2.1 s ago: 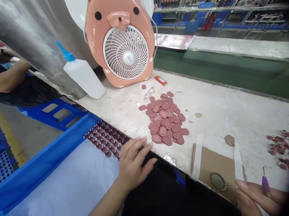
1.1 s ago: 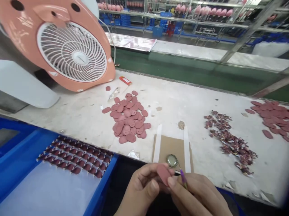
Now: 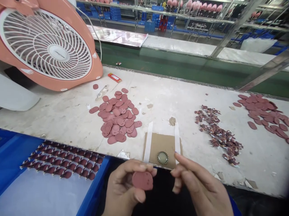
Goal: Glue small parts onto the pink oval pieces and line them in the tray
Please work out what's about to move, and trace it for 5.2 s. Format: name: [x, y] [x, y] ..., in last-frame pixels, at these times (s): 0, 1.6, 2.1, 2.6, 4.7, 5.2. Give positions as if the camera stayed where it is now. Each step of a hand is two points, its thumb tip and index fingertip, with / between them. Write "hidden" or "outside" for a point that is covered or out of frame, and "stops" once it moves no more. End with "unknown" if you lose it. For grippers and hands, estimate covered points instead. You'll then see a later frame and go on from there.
wooden glue applicator with purple needle tip: hidden [210, 199] [211, 177] [196, 201] [268, 48] [240, 84]
pink oval base piece: [143, 180] [150, 176] [147, 173] [151, 177] hidden hidden
small maroon and white figurine: [119, 64] [119, 64] [119, 64] [119, 64] [119, 64] [135, 84]
left hand: [146, 200]/[144, 173] [150, 180]/[155, 169] [152, 177]/[152, 165] [158, 185]/[155, 171] unknown
right hand: [182, 172]/[175, 158] [193, 181]/[177, 177] [184, 166]/[173, 166] [183, 193]/[168, 188] [217, 59]/[206, 67] [177, 69]/[179, 69]

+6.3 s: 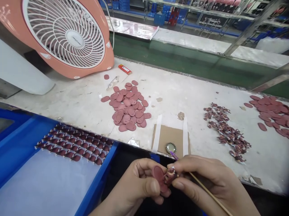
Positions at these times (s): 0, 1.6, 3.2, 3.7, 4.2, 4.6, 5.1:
wooden glue applicator with purple needle tip: [203, 187] [194, 187] hidden hidden [178, 163] [187, 169] [194, 157]
pink oval base piece: [159, 178] [159, 167] hidden hidden [150, 145] [154, 148] [162, 135]
small maroon and white figurine: [170, 175] [165, 170] hidden hidden [153, 149] [158, 153] [159, 147]
left hand: [164, 187]/[164, 177] [160, 170]/[162, 171] unknown
right hand: [173, 180]/[168, 175] [172, 170]/[167, 174] unknown

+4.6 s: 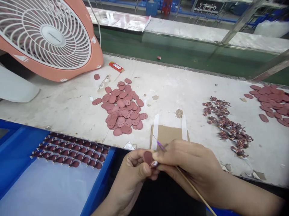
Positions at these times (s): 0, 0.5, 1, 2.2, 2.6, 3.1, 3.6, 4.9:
wooden glue applicator with purple needle tip: [187, 181] [195, 166] [202, 151] [188, 174] [188, 171] [213, 123] [205, 149] [209, 122]
pink oval base piece: [149, 158] [156, 145] [150, 145] [160, 150] [157, 154] [173, 118] [182, 111] hidden
small maroon and white figurine: [154, 164] [156, 161] [146, 157] [153, 157] [153, 157] [167, 154] [184, 150] [199, 124]
left hand: [152, 163]/[152, 163] [174, 180]/[154, 161] [149, 158]/[142, 156] [154, 159]/[151, 158] [154, 160]/[150, 158] unknown

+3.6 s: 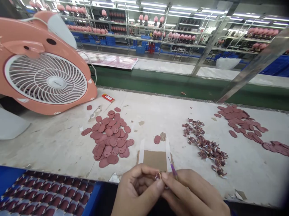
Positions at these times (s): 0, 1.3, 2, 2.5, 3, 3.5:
wooden glue applicator with purple needle tip: [175, 174] [187, 145] hidden hidden [192, 146] [209, 187]
small maroon and white figurine: [159, 177] [179, 147] hidden hidden [185, 150] [180, 160]
right hand: [170, 191]/[162, 176] [195, 144]/[193, 140] outside outside [195, 152]/[191, 146] [184, 161]/[179, 157]

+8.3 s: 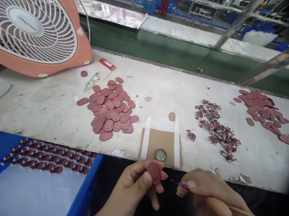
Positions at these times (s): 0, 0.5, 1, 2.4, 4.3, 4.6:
wooden glue applicator with purple needle tip: [228, 206] [224, 201] [220, 196] [216, 193] [217, 173] [230, 194]
small maroon and white figurine: [191, 136] [191, 136] [191, 136] [191, 136] [193, 136] [191, 171]
pink oval base piece: [154, 173] [156, 176] [151, 172] [148, 172] hidden [158, 178]
left hand: [154, 173]/[163, 167] [159, 179]/[163, 169] [153, 173]/[157, 165] [149, 174]/[154, 164] unknown

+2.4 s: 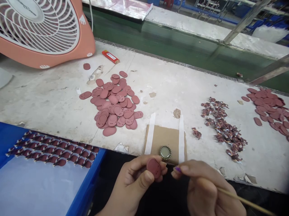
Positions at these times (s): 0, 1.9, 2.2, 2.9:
wooden glue applicator with purple needle tip: [228, 193] [223, 172] [243, 195] [211, 196]
small maroon and white figurine: [196, 133] [199, 134] [201, 169] [173, 178]
pink oval base piece: [154, 169] hidden [165, 176] [165, 176]
right hand: [198, 176]/[180, 171] [202, 135]/[199, 137] [199, 170]/[198, 163] [178, 180]/[173, 179]

